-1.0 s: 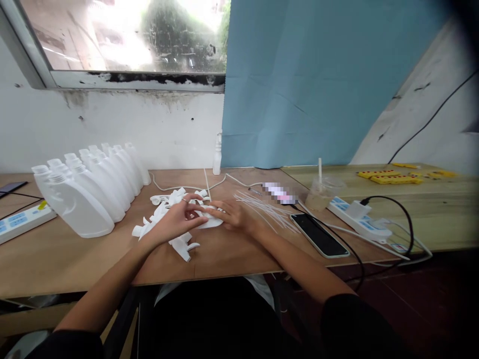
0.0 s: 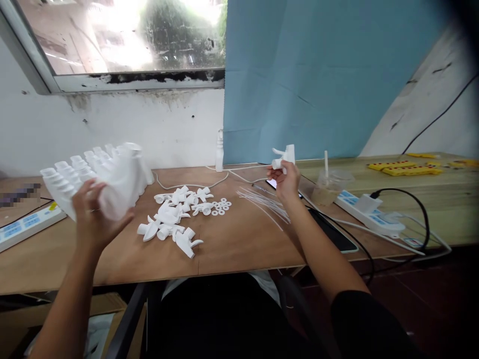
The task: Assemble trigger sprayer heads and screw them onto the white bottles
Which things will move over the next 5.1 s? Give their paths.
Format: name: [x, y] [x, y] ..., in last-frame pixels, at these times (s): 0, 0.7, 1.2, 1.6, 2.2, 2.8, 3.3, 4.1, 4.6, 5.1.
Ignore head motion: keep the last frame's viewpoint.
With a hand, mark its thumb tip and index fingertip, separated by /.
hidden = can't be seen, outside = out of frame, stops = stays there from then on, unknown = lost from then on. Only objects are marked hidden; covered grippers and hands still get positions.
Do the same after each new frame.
white trigger sprayer head with dip tube: [287, 157] [279, 163] [248, 173] [236, 186] stops
white plastic bottle: [120, 184] [182, 192] [189, 195] [199, 200] stops
left hand: [134, 211]/[106, 183] [172, 206]/[178, 186] [177, 209]/[185, 188] [184, 214]/[195, 195] stops
right hand: [282, 160]/[279, 163] [277, 168]/[273, 171] [245, 178]/[243, 178] [229, 195]/[227, 188] [226, 196]/[229, 190] [229, 199]/[231, 188] [230, 191]/[234, 186] stops

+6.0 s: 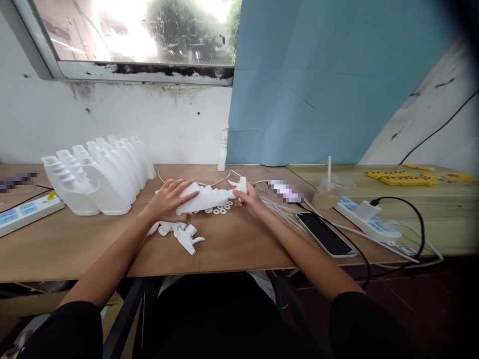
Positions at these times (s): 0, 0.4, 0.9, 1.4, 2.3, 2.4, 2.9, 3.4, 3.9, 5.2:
white trigger sprayer head with dip tube: [241, 186] [241, 187] [241, 187] [242, 187] [242, 187] [242, 187] [240, 188] [241, 186] [243, 184] [252, 180]
left hand: [187, 211]/[199, 193] [187, 211]/[199, 193] [189, 212]/[200, 194] [189, 212]/[200, 194] [189, 212]/[201, 194] [188, 211]/[201, 194] [188, 211]/[200, 194] [187, 209]/[200, 194] [189, 207]/[201, 193] [197, 214]/[203, 190]

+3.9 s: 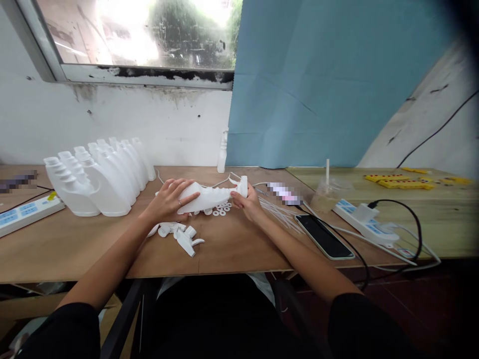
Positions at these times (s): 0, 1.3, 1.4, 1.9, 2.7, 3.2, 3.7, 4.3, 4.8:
white trigger sprayer head with dip tube: [242, 186] [252, 182] [256, 177] [238, 126] [210, 134] [213, 138] stops
white plastic bottle: [204, 198] [209, 198] [210, 197] [211, 158] [210, 157] [213, 157] stops
white trigger sprayer head: [187, 241] [187, 241] [187, 241] [187, 241] [187, 241] [187, 241] [187, 241] [187, 241] [198, 243]
left hand: [188, 209]/[201, 195] [197, 215]/[202, 192] [197, 205]/[199, 180] [196, 156]/[196, 159] [214, 169]/[206, 160] [217, 166]/[210, 159] [218, 157]/[214, 154] [195, 217]/[198, 215] [199, 240]/[201, 231]
right hand: [231, 192]/[238, 185] [235, 194]/[230, 180] [241, 190]/[237, 175] [252, 175]/[253, 163] [243, 185]/[244, 180] [231, 208]/[229, 212] [231, 208]/[229, 211] [228, 209]/[224, 209] [224, 214]/[223, 216]

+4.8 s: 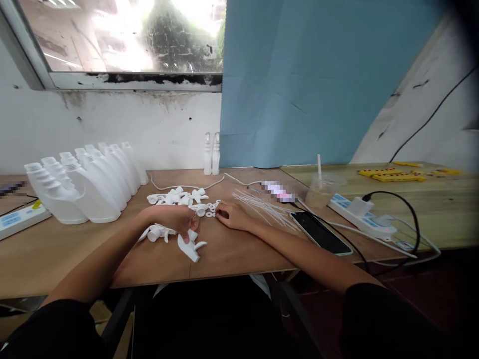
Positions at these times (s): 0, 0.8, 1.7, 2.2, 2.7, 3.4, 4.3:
white trigger sprayer head: [190, 246] [217, 223] [212, 224] [213, 224] [219, 223] stops
thin translucent dip tube: hidden hidden hidden hidden hidden [265, 185] [234, 168]
left hand: [189, 243]/[192, 233] [217, 230]/[215, 210] [216, 230]/[214, 223] [216, 230]/[214, 224] [214, 231]/[217, 221] [215, 231]/[216, 222] [214, 231]/[218, 216]
right hand: [217, 215]/[216, 217] [218, 211]/[220, 211] [216, 228]/[218, 224] [216, 227]/[218, 225] [253, 191]/[252, 191] [261, 175]/[258, 172] [224, 192]/[222, 200]

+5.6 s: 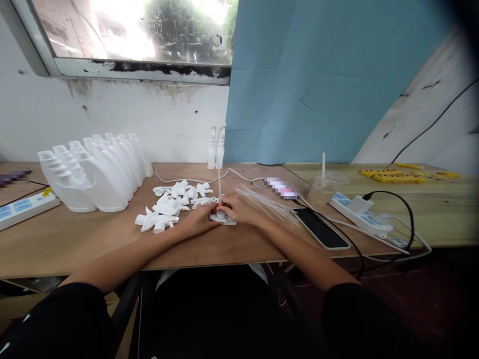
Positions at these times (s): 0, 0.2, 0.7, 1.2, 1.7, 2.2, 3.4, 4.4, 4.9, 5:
white trigger sprayer head: [223, 217] [224, 217] [226, 190] [242, 176] [260, 172] [260, 175] [233, 187] [234, 190] stops
white plastic bottle: [104, 186] [104, 186] [104, 186] [109, 180] [163, 175] [169, 186] [193, 197] stops
thin translucent dip tube: [219, 183] [228, 172] [186, 167] [214, 163] [237, 160] [225, 169] hidden hidden hidden hidden
left hand: [220, 224]/[218, 216] [219, 222]/[220, 211] [208, 201]/[203, 192] [127, 184]/[89, 171] [163, 189]/[161, 166] [166, 196]/[173, 175] [191, 209]/[206, 194] [190, 208]/[208, 195] stops
right hand: [217, 209]/[220, 213] [220, 205]/[220, 207] [229, 192]/[230, 189] [245, 177]/[245, 176] [264, 170]/[260, 171] [264, 173]/[261, 172] [226, 194]/[228, 187] [225, 195]/[232, 188] stops

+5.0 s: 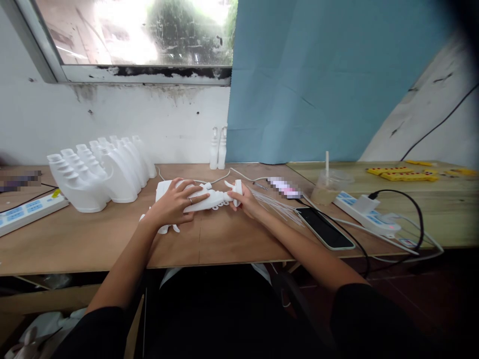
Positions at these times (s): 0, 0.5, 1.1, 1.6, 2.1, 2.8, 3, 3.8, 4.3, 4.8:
white trigger sprayer head: [237, 190] [235, 191] [237, 191] [236, 191] [239, 191] [242, 187] [244, 184] [259, 168] [171, 114] [197, 130]
white plastic bottle: [197, 197] [197, 198] [198, 198] [198, 198] [198, 198] [201, 198] [202, 199] [214, 201] [187, 153] [200, 159]
left hand: [194, 209]/[212, 196] [194, 210]/[212, 197] [194, 210]/[212, 197] [194, 210]/[211, 197] [195, 210]/[214, 197] [196, 210]/[212, 193] [200, 211]/[215, 196] [202, 199]/[206, 181] [187, 158]/[178, 153] [206, 164]/[193, 155]
right hand: [227, 192]/[234, 189] [227, 193]/[234, 189] [228, 191]/[232, 188] [227, 193]/[230, 187] [229, 193]/[236, 187] [226, 201]/[224, 182] [229, 194]/[228, 182] [251, 176]/[242, 171] [241, 183]/[235, 181] [232, 215]/[228, 209]

